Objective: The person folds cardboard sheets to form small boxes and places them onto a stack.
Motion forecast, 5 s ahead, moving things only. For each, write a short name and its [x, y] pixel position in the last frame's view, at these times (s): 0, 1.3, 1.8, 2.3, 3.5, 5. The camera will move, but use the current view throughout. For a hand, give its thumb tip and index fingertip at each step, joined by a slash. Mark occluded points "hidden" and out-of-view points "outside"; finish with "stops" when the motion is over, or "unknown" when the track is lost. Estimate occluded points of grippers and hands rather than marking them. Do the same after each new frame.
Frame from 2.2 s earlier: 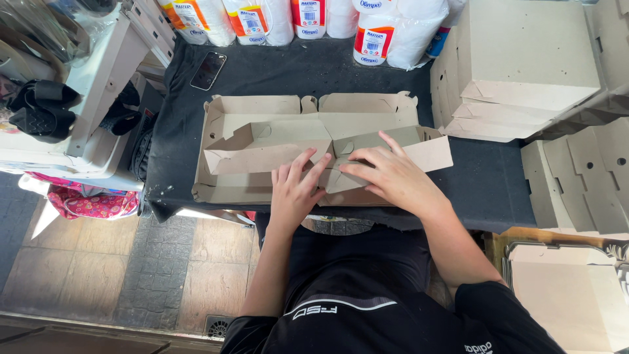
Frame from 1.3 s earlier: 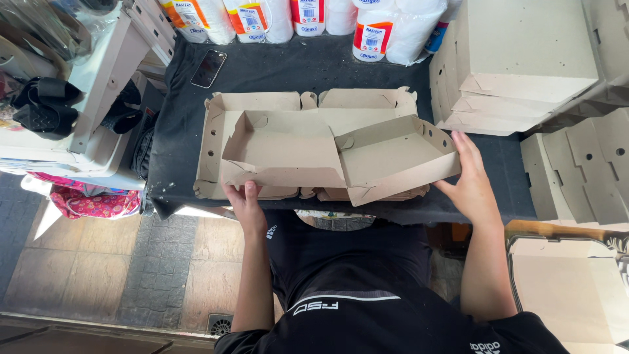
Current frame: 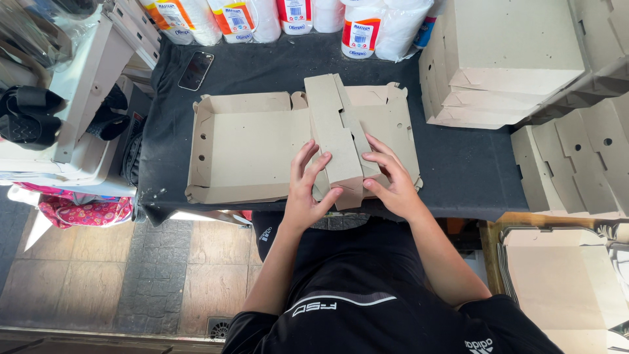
brown cardboard box: [337, 138] [352, 157] [360, 163] [379, 143] [539, 39] [534, 37]
brown cardboard folding box sheet: [295, 143] [295, 143] [295, 143] [295, 143] [295, 143] [330, 135]
left hand: [342, 187]/[328, 153] [303, 210]/[277, 159] [296, 174]/[272, 131] [311, 163]/[290, 128] [386, 195]/[392, 188] [350, 162]/[354, 157]
right hand: [363, 182]/[363, 155] [417, 171]/[438, 160] [459, 183]/[470, 174] [454, 190]/[478, 173] [535, 77]/[541, 72] [420, 132]/[415, 119]

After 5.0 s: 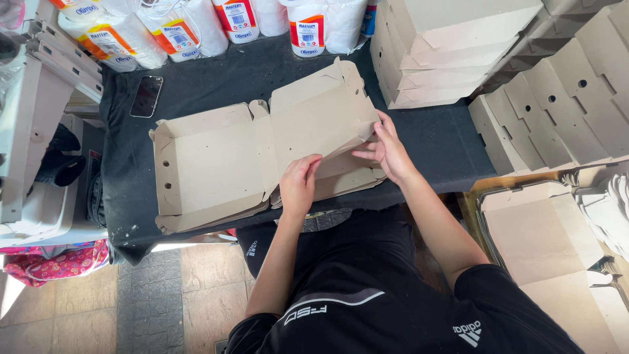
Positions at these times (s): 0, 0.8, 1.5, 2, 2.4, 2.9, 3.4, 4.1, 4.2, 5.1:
brown cardboard folding box sheet: [267, 152] [261, 151] [250, 151] [244, 158] [254, 167] [253, 165] [256, 166] [260, 166] [260, 166] [259, 154]
left hand: [317, 164]/[320, 158] [318, 157]/[316, 145] [318, 162]/[317, 151] [320, 167]/[320, 160] [325, 191]/[328, 188] [327, 192]/[329, 189] [336, 199]/[338, 197] [336, 198]/[338, 196] [336, 198]/[338, 195] [311, 180]/[314, 176]
right hand: [378, 122]/[371, 110] [367, 128]/[372, 112] [352, 139]/[363, 109] [363, 120]/[365, 104] [371, 90]/[369, 85] [371, 87]/[363, 89] [356, 104]/[358, 106] [355, 108]/[353, 108] [355, 110]/[353, 109] [384, 86]/[365, 89]

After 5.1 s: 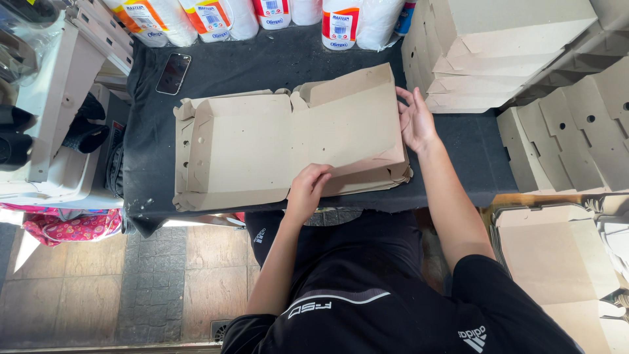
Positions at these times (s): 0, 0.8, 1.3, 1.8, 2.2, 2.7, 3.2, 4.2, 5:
brown cardboard folding box sheet: [298, 143] [312, 122] [314, 118] [320, 120] [317, 124] [320, 122] [313, 121] [300, 135] [315, 124]
left hand: [330, 174]/[333, 171] [345, 133]/[347, 120] [352, 153]/[345, 130] [304, 184]/[307, 176] [304, 162]/[300, 161] [309, 157]/[307, 153] [313, 155]/[313, 151] [270, 174]/[238, 158] [343, 168]/[323, 152]
right hand: [415, 87]/[394, 88] [337, 154]/[362, 110] [337, 148]/[364, 103] [335, 138]/[368, 98] [346, 122]/[371, 100] [340, 123]/[374, 96] [335, 133]/[363, 99] [339, 146]/[355, 125] [356, 159]/[353, 157]

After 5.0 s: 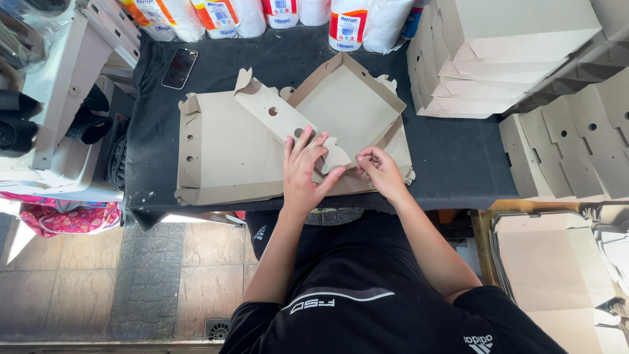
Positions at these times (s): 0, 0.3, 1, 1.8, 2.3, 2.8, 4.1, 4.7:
left hand: [347, 167]/[328, 150] [348, 169]/[334, 152] [345, 172]/[333, 160] [334, 177]/[323, 169] [340, 195]/[330, 186] [340, 201]/[330, 191] [324, 195]/[319, 192] [326, 194]/[321, 190]
right hand: [359, 159]/[356, 157] [355, 159]/[351, 146] [349, 162]/[344, 149] [345, 159]/[344, 139] [314, 69]/[307, 49] [298, 79]/[284, 62] [302, 78]/[296, 64] [304, 80]/[303, 64]

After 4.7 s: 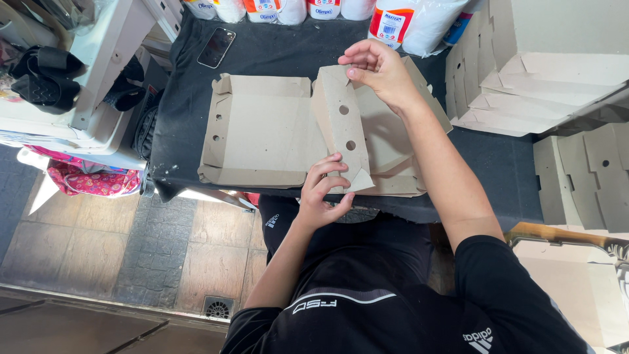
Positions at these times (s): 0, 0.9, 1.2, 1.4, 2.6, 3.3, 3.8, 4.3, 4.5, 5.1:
brown cardboard folding box sheet: [364, 123] [349, 128] [333, 132] [333, 134] [336, 139] [325, 118] [327, 117] [322, 119] [325, 119] [327, 122]
left hand: [352, 190]/[348, 186] [343, 187]/[326, 180] [312, 185]/[289, 181] [306, 184]/[283, 182] [283, 208]/[260, 184] [252, 188]/[233, 175] [250, 191]/[228, 169] [247, 189]/[226, 167] [248, 191]/[230, 166] [252, 184]/[235, 163]
right hand: [345, 73]/[347, 56] [333, 164]/[325, 157] [333, 176]/[318, 152] [352, 148]/[342, 134] [316, 101]/[315, 96] [331, 58]/[318, 53] [324, 70]/[307, 72] [320, 70]/[308, 75] [322, 70]/[306, 82] [322, 87]/[314, 80]

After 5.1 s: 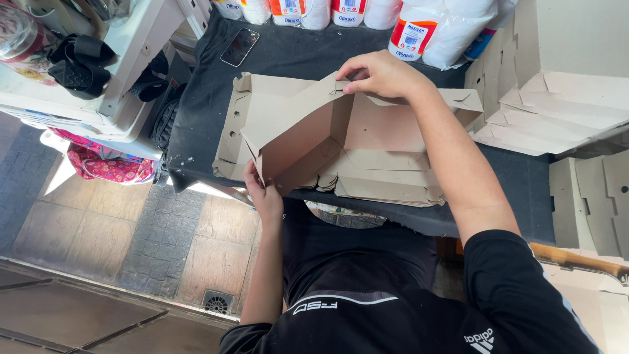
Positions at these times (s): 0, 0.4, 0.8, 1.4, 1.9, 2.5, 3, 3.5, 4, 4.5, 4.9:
brown cardboard folding box sheet: [347, 126] [347, 123] [347, 122] [355, 118] [358, 119] [375, 124] [369, 120] [365, 98] [382, 99] [469, 109] [591, 99]
left hand: [267, 180]/[253, 159] [284, 181]/[263, 164] [291, 175]/[271, 161] [307, 175]/[282, 149] [314, 170]/[284, 142] [357, 159]/[329, 124] [373, 169]/[365, 138] [381, 178]/[337, 141] [352, 149]/[327, 127] [415, 174]/[393, 129] [435, 193]/[436, 153]
right hand: [345, 91]/[338, 83] [344, 84]/[346, 79] [353, 77]/[348, 71] [466, 42]/[479, 21] [461, 104]/[455, 105] [387, 148]/[418, 113] [376, 150]/[405, 118] [389, 179]/[376, 139] [438, 174]/[451, 176] [483, 184]/[495, 182] [603, 158]/[604, 167]

